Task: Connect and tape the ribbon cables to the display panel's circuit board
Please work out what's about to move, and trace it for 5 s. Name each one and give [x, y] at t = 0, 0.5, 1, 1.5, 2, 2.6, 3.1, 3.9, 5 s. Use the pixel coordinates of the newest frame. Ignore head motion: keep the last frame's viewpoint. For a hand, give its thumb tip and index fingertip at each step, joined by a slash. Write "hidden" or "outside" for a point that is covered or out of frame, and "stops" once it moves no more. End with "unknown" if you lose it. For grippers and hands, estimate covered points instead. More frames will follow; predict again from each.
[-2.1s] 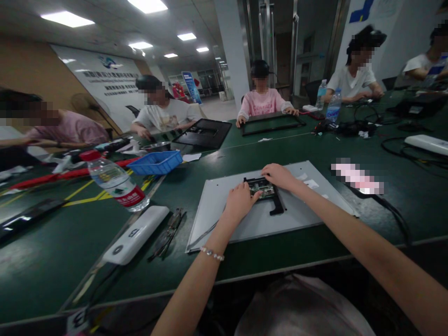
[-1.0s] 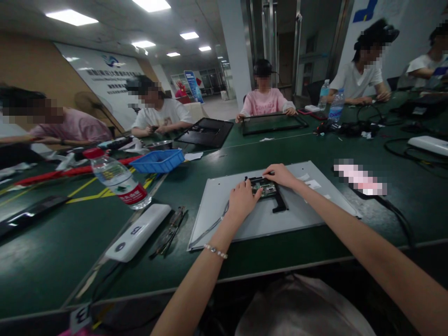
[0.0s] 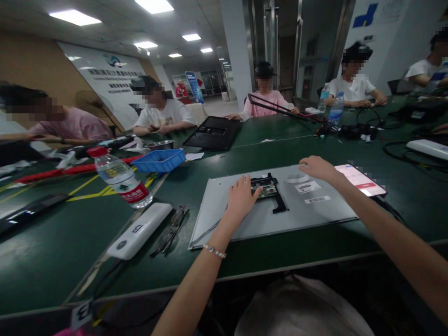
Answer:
white flat ribbon cable: [298, 180] [291, 173] [280, 198] [286, 197] [286, 197] [296, 178] hidden hidden [297, 179]
gray wire cable bundle: [222, 217] [229, 213] [229, 213] [229, 213] [229, 213] [223, 217] [222, 219] [213, 218] [215, 215]
left hand: [260, 187]/[250, 176] [252, 180]/[254, 170] [269, 190]/[276, 182] [277, 203]/[287, 200] [278, 203]/[286, 196] [247, 184]/[246, 182] [255, 185]/[252, 187] [236, 187]/[239, 188] [241, 188]/[244, 188]
right hand: [299, 168]/[298, 166] [301, 169]/[297, 168] [289, 195]/[285, 195] [290, 191]/[286, 190] [288, 195]/[284, 194] [306, 175]/[303, 175] [285, 174]/[280, 170] [279, 169]/[276, 171] unknown

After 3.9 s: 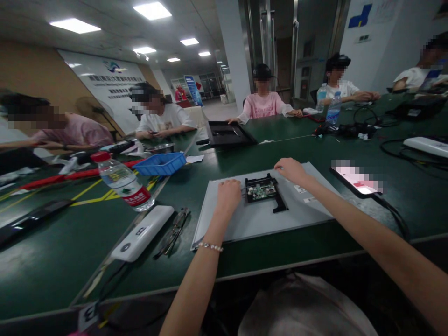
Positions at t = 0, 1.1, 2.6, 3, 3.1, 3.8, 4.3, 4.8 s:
gray wire cable bundle: [214, 218] [216, 216] hidden hidden hidden [211, 217] [225, 210] [226, 213]

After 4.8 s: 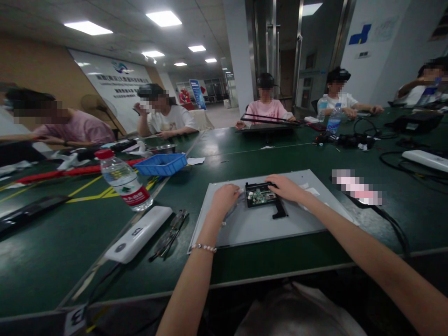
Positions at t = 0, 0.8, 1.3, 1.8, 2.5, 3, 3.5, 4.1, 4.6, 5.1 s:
left hand: [239, 192]/[240, 191] [236, 187]/[237, 189] [240, 193]/[240, 192] [240, 190]/[242, 192] [262, 193]/[252, 196] [263, 196]/[253, 194] [263, 196]/[253, 193] [260, 194]/[252, 191] stops
right hand: [270, 186]/[263, 182] [287, 177]/[283, 175] [283, 183]/[282, 182] [283, 181]/[283, 182] [282, 178]/[280, 180] [268, 181]/[268, 185] [266, 182]/[263, 185] stops

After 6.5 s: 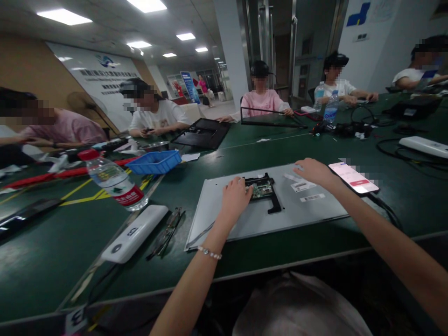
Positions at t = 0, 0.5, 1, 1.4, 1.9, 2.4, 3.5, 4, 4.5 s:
white flat ribbon cable: [293, 178] [292, 175] [282, 201] [286, 200] [283, 200] [282, 200] [278, 192] [297, 188] [297, 188]
left hand: [251, 186]/[246, 183] [246, 182]/[245, 179] [270, 200]/[266, 186] [292, 218]/[284, 202] [286, 220]/[282, 202] [285, 221]/[280, 201] [288, 220]/[276, 203] stops
right hand: [294, 170]/[295, 168] [300, 174]/[297, 174] [286, 196]/[280, 194] [286, 193]/[279, 190] [284, 214]/[279, 202] [285, 215]/[278, 204] [296, 187]/[289, 187] [295, 182]/[289, 177] [263, 176]/[258, 177]

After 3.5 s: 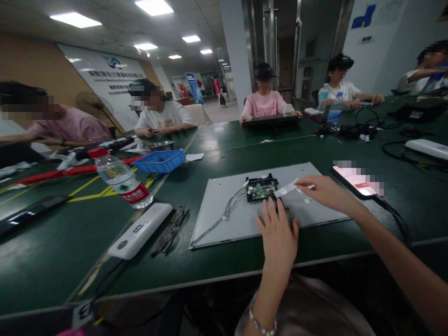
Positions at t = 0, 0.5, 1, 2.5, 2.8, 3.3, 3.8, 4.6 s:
white flat ribbon cable: [286, 189] [308, 184] stops
gray wire cable bundle: [227, 212] [227, 212] [227, 212] [233, 209] [231, 209] [214, 226] stops
small white tape piece: hidden hidden hidden [284, 173] [285, 173] [283, 171] [267, 169] hidden
left hand: [293, 220]/[281, 202] [293, 221]/[282, 203] [292, 221]/[282, 205] [239, 179]/[239, 182] [239, 180]/[235, 186] [270, 194]/[268, 180] [272, 200]/[271, 186] [272, 200]/[271, 188]
right hand: [301, 188]/[294, 188] [300, 182]/[294, 177] [267, 176]/[262, 177] [291, 170]/[286, 171] [292, 168]/[287, 168] [285, 172]/[284, 173] [269, 166]/[266, 168] [267, 172]/[262, 174]

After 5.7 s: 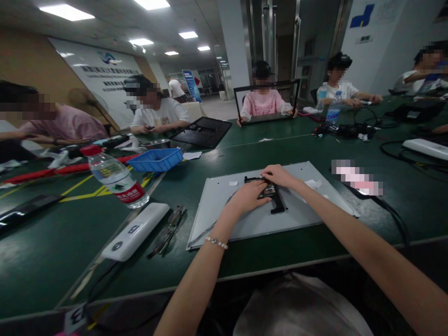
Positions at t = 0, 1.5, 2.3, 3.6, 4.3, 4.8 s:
white flat ribbon cable: [309, 183] [309, 183] [309, 183] [302, 183] [289, 182] [283, 198]
gray wire cable bundle: [213, 225] [228, 207] [225, 208] [210, 224] stops
left hand: [270, 199]/[270, 186] [235, 182]/[236, 185] [258, 185]/[248, 190] [237, 176]/[238, 171] [253, 178]/[254, 177] [276, 199]/[286, 197]
right hand: [263, 174]/[261, 178] [266, 173]/[263, 175] [265, 173]/[263, 175] [312, 178]/[309, 175] [298, 183]/[291, 177] [287, 197]/[279, 194]

